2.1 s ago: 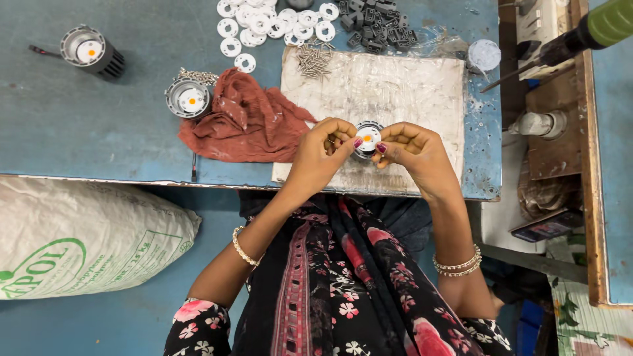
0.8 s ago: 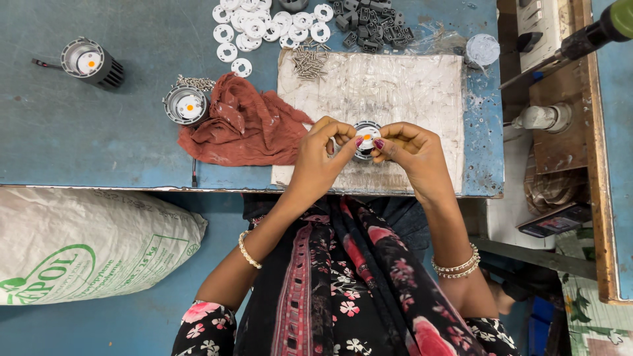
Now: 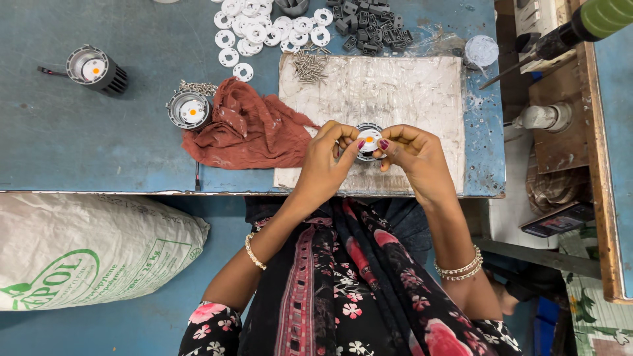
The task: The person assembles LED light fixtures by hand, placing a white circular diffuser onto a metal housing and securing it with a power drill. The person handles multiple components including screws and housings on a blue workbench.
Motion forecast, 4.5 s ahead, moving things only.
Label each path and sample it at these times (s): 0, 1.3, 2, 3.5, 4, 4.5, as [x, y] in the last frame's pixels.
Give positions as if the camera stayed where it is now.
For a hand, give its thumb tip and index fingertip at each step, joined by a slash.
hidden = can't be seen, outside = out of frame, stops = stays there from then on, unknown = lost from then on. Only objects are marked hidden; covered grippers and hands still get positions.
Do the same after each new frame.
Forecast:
white round plastic holder disc: [369, 140] [366, 138] [369, 138] [371, 143] [372, 168] [368, 184]
small wired LED chip with orange center: [369, 139] [366, 139] [369, 138] [371, 143] [372, 165] [368, 181]
left hand: [360, 144]/[357, 139] [357, 141]/[355, 136] [360, 142]/[357, 139] [361, 146]/[358, 140] [357, 171]/[359, 160] [353, 190]/[356, 182]
right hand: [383, 143]/[378, 141] [377, 145]/[374, 140] [383, 142]/[378, 139] [379, 148]/[378, 140] [383, 171]/[384, 161] [380, 185]/[383, 179]

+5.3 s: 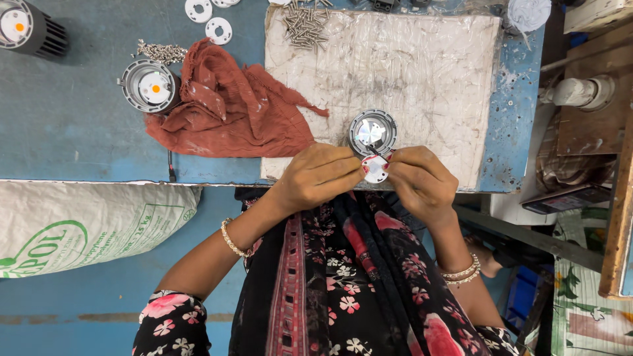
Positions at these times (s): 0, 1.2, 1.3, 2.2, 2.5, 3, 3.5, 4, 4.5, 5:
round finned metal light housing: [373, 133] [373, 133] [373, 133] [373, 133] [373, 133] [367, 142] [373, 158] [378, 175] [379, 176] [373, 177]
white round plastic holder disc: [375, 169] [375, 171] [375, 171] [376, 136] [374, 133] [369, 129] [377, 150] [384, 176] [384, 175] [377, 171]
small wired LED chip with orange center: [375, 166] [375, 169] [375, 169] [375, 136] [373, 133] [369, 129] [377, 150] [384, 176] [384, 175] [376, 171]
left hand: [355, 179]/[361, 173] [360, 181]/[361, 176] [360, 181]/[361, 176] [361, 145]/[362, 133] [359, 140]/[361, 127] [355, 137]/[359, 126] [363, 157]/[365, 145] [376, 177]/[375, 167] [370, 180]/[374, 166] [365, 176]/[365, 165]
right hand: [388, 169]/[391, 166] [388, 167]/[390, 167] [389, 167]/[390, 167] [387, 144]/[384, 134] [388, 141]/[384, 130] [383, 156]/[394, 137] [372, 185]/[382, 177] [364, 202]/[375, 199] [376, 198]/[383, 195] [387, 182]/[391, 171]

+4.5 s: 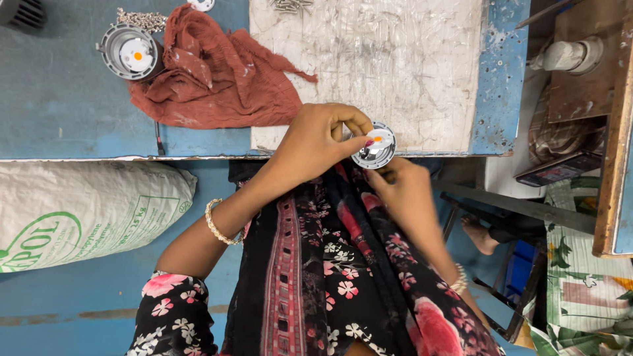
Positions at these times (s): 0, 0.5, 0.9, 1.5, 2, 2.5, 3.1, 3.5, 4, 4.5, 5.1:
round finned metal light housing: [374, 146] [367, 143] [367, 143] [367, 143] [368, 143] [378, 133] [378, 133] [378, 133] [378, 133] [376, 145] [372, 151]
white round plastic holder disc: [378, 139] [371, 136] [370, 135] [370, 134] [374, 139] [372, 127] [377, 128] [379, 128] [378, 130] [373, 140] [370, 145]
left hand: [365, 144]/[368, 131] [359, 141]/[358, 130] [361, 144]/[357, 132] [364, 165]/[352, 116] [373, 169]/[338, 116] [376, 160]/[367, 142] [379, 161]/[382, 130] [377, 161]/[382, 128] [372, 160]/[384, 126] [367, 171]/[380, 144] [357, 172]/[374, 149]
right hand: [372, 170]/[379, 166] [381, 146]/[385, 135] [380, 142]/[381, 135] [381, 138]/[381, 131] [386, 143]/[384, 135] [387, 132]/[387, 126] [390, 131]/[391, 125] [394, 129]/[394, 124] [415, 122]/[415, 113] [361, 169]/[391, 122] [362, 175]/[390, 133]

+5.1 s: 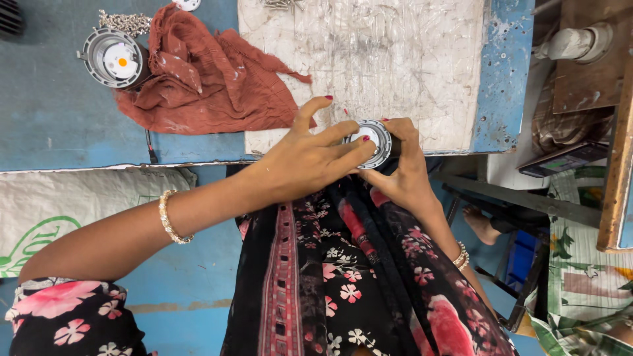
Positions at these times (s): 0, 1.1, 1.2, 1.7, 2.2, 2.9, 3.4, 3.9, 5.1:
round finned metal light housing: [368, 145] [357, 150] [356, 151] [357, 150] [354, 153] [354, 152] [353, 155] stops
white round plastic holder disc: [365, 139] [355, 149] [353, 149] [355, 147] [351, 150] [352, 153] [351, 154] [351, 156] [357, 153]
left hand: [352, 168]/[370, 145] [364, 177]/[331, 117] [362, 177]/[331, 118] [363, 176]/[330, 120] [364, 180]/[332, 122] [363, 181]/[335, 119] [365, 183]/[338, 119] [366, 183]/[338, 121] [364, 183]/[340, 127]
right hand: [358, 169]/[387, 125] [361, 170]/[368, 140] [356, 168]/[364, 137] [356, 165]/[363, 138] [352, 171]/[360, 139] [354, 175]/[360, 142] [355, 173]/[358, 141] [359, 162]/[360, 143] [368, 184]/[367, 118]

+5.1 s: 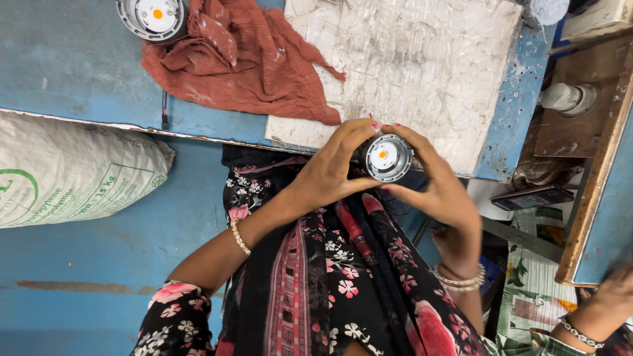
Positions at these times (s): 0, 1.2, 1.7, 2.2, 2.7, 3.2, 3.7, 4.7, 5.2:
round finned metal light housing: [386, 158] [379, 153] [380, 155] [380, 157] [378, 161] [381, 158] [388, 130] [369, 124] [373, 131]
white round plastic holder disc: [384, 155] [425, 155] [423, 161] hidden hidden hidden [415, 140] [366, 136] [415, 138]
small wired LED chip with orange center: [383, 154] hidden hidden hidden hidden hidden hidden [369, 125] [374, 129]
left hand: [382, 185]/[378, 126] [375, 151]/[385, 137] [378, 152]/[392, 136] [380, 156]/[390, 139] [377, 159]/[394, 142] [378, 160]/[400, 140] [380, 139]/[383, 126] [352, 147]/[349, 93] [378, 159]/[364, 83]
right hand: [387, 187]/[399, 123] [371, 180]/[389, 127] [370, 180]/[390, 127] [369, 180]/[389, 129] [368, 181]/[386, 135] [369, 176]/[387, 130] [367, 157]/[398, 104] [376, 131]/[381, 121] [451, 117]/[451, 111]

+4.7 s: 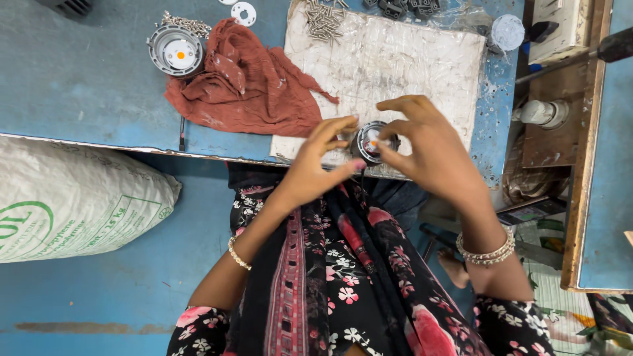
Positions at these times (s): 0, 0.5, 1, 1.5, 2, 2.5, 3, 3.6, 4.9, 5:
round finned metal light housing: [373, 142] [377, 149] [378, 158] [376, 158] [379, 161] [380, 159] stops
white round plastic holder disc: [376, 142] [416, 141] [416, 141] [416, 141] [416, 141] [416, 141] [416, 141] [416, 141] [437, 140] [438, 139]
small wired LED chip with orange center: [373, 143] [377, 147] [378, 157] [377, 156] [380, 159] [384, 154] [388, 156] [392, 154] [394, 142] [395, 142]
left hand: [359, 164]/[353, 119] [382, 174]/[366, 109] [383, 187]/[369, 130] [385, 186]/[370, 131] [387, 184]/[374, 131] [389, 185]/[375, 128] [375, 169]/[367, 145] [381, 156]/[366, 126] [382, 144]/[367, 115] [381, 144]/[366, 115]
right hand: [380, 148]/[383, 140] [442, 136]/[442, 131] [389, 164]/[390, 151] [389, 157]/[392, 154] [390, 159]/[395, 158] [396, 161]/[401, 155] [401, 162]/[406, 154] [401, 162]/[409, 150] [422, 147]/[427, 136] [435, 141]/[432, 136]

